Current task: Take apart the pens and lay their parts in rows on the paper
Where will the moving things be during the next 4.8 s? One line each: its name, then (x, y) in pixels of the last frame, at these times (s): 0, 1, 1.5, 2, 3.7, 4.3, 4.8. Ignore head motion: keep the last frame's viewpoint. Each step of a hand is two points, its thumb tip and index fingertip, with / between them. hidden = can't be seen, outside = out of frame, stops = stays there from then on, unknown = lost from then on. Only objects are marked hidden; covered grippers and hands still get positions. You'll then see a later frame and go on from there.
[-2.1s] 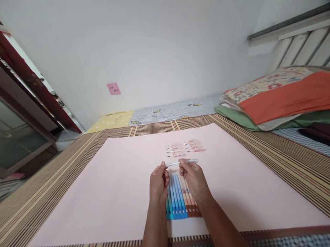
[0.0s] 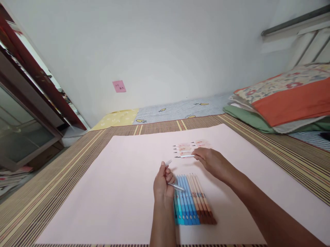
white pen refill: (186, 156) (171, 171) (172, 170) (173, 171) (169, 169) (167, 168) (161, 146)
translucent grey pen tip section: (168, 164) (165, 163) (164, 145) (161, 146) stops
left hand: (164, 157)/(166, 167) (164, 159)/(165, 166) (166, 168)/(164, 163) (166, 169)/(165, 164) (164, 167)/(161, 164) stops
right hand: (195, 156)/(195, 162) (170, 161)/(168, 164) (168, 145)/(166, 146) (166, 145)/(164, 146) (174, 139)/(172, 141) (175, 165)/(172, 168) (167, 146)/(166, 147)

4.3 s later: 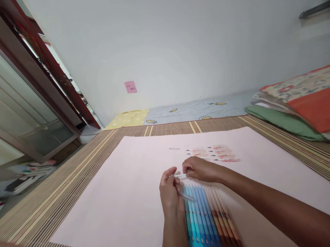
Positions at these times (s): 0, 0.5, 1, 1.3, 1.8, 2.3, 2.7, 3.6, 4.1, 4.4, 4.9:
white pen refill: (180, 176) (172, 149) (172, 153) (170, 154) (170, 151) stops
left hand: (174, 173)/(173, 169) (174, 173)/(173, 171) (176, 175)/(176, 172) (177, 175)/(177, 172) stops
right hand: (190, 173)/(185, 175) (179, 149)/(177, 151) (177, 150)/(175, 148) (173, 151)/(173, 153) (172, 151)/(172, 148) (174, 147)/(173, 148) (177, 148)/(175, 146) (175, 150)/(174, 150) stops

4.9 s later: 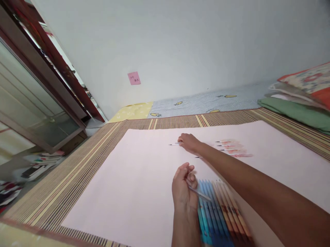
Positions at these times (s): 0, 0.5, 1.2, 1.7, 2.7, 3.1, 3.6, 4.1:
translucent grey pen barrel: (200, 194) (196, 192) (192, 189) (185, 182) (183, 145) stops
left hand: (187, 167)/(186, 164) (184, 166)/(184, 163) (177, 163)/(179, 163) (159, 163)/(170, 160) (171, 165)/(173, 163) (173, 166)/(175, 163) (175, 166)/(177, 164) (176, 166)/(178, 163)
right hand: (180, 143)/(179, 143) (183, 144)/(180, 143) (184, 144)/(182, 141) (190, 186)/(186, 185) (187, 145)/(185, 146) (184, 145)/(182, 144) (182, 145)/(181, 144) (180, 145)/(181, 143)

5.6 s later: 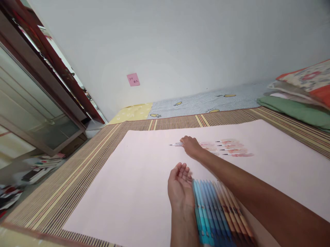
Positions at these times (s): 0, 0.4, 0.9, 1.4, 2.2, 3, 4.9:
left hand: (178, 166)/(179, 164) (178, 166)/(179, 164) (178, 166)/(180, 164) (179, 166)/(180, 164) (178, 166)/(180, 164) (179, 167)/(181, 164) outside
right hand: (184, 143)/(182, 144) (182, 143)/(181, 143) (182, 146)/(183, 148) (183, 144)/(182, 144) (182, 145)/(180, 142) (182, 145)/(179, 143) outside

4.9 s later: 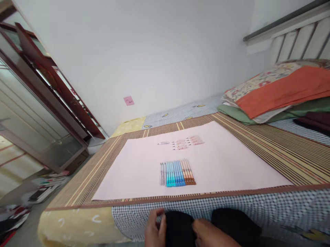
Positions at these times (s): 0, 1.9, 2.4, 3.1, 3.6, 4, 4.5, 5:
translucent grey pen barrel: (165, 174) hidden (178, 146) (177, 147) (179, 146) stops
right hand: (196, 245)/(196, 239) (192, 238)/(193, 237) (173, 146)/(174, 151) (171, 146)/(173, 152) (173, 145)/(175, 152) stops

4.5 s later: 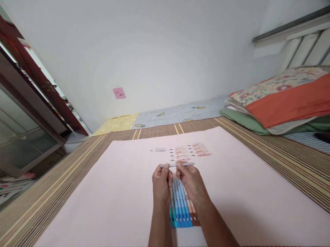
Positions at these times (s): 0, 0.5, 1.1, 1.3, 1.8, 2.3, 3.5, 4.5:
translucent grey pen barrel: (186, 164) (187, 165) (187, 164) (189, 164) (192, 164) (166, 179) (167, 186) (169, 186)
white pen refill: hidden hidden hidden (173, 165) (168, 162) (164, 160) (166, 163) (158, 155)
translucent grey pen tip section: (164, 166) (166, 167) (165, 166) (161, 167) (162, 167) (157, 166) (154, 168) (157, 169)
left hand: (169, 163)/(170, 167) (166, 162)/(169, 168) (169, 163)/(169, 165) (165, 162)/(164, 169) (161, 167)/(163, 164) (157, 166)/(158, 163) (153, 162)/(155, 170) (154, 163)/(157, 170)
right hand: (176, 162)/(177, 168) (177, 162)/(178, 168) (177, 163)/(178, 166) (179, 162)/(179, 165) (193, 157)/(188, 157) (168, 168)/(168, 178) (178, 159)/(177, 165) (165, 153)/(164, 154)

